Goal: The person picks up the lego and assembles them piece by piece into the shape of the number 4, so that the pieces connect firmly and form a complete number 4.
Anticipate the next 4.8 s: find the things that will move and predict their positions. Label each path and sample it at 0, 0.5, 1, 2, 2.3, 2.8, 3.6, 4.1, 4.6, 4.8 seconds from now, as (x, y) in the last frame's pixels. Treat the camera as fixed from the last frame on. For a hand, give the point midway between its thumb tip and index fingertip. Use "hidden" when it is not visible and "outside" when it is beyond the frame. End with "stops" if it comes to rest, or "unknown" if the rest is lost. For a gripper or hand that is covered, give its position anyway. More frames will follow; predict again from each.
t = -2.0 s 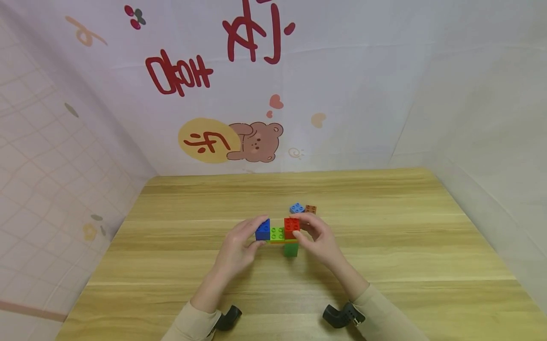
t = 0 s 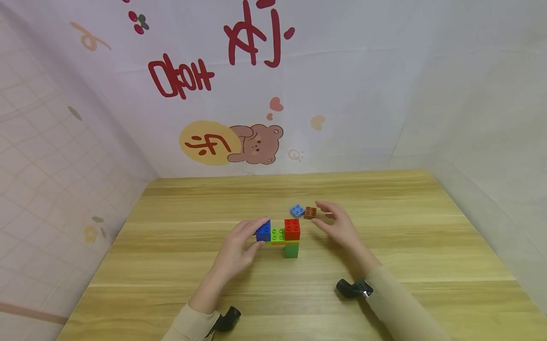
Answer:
brown lego brick: (310, 212) (310, 212) (310, 212) (309, 212) (304, 212) (293, 219) stops
right hand: (316, 212) (312, 212) (313, 213) (313, 213) (308, 215) (297, 222) stops

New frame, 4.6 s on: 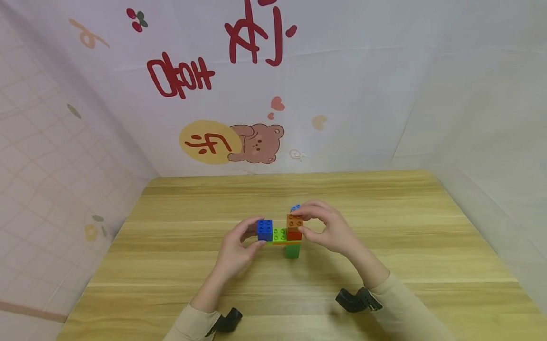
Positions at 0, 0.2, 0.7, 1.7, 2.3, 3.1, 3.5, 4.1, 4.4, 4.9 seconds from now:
right hand: (297, 223) (296, 223) (296, 224) (296, 224) (296, 224) (297, 224) (304, 215) stops

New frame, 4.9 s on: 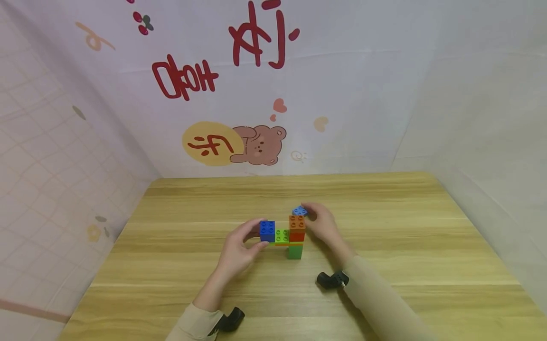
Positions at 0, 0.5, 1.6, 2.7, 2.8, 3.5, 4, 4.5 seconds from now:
light blue lego brick: (300, 211) (300, 212) (288, 207) (266, 226) stops
right hand: (304, 213) (305, 214) (293, 209) (270, 227) stops

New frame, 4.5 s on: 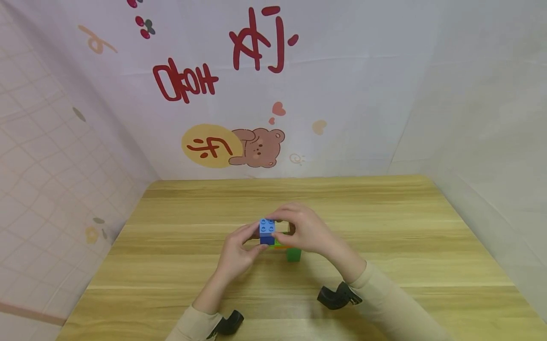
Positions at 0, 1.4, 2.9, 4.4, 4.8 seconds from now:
brown lego brick: (291, 228) (293, 229) (298, 226) (298, 216) (300, 214)
light blue lego brick: (267, 227) (270, 228) (268, 228) (270, 218) (273, 215)
right hand: (269, 229) (271, 231) (293, 227) (303, 229) (306, 228)

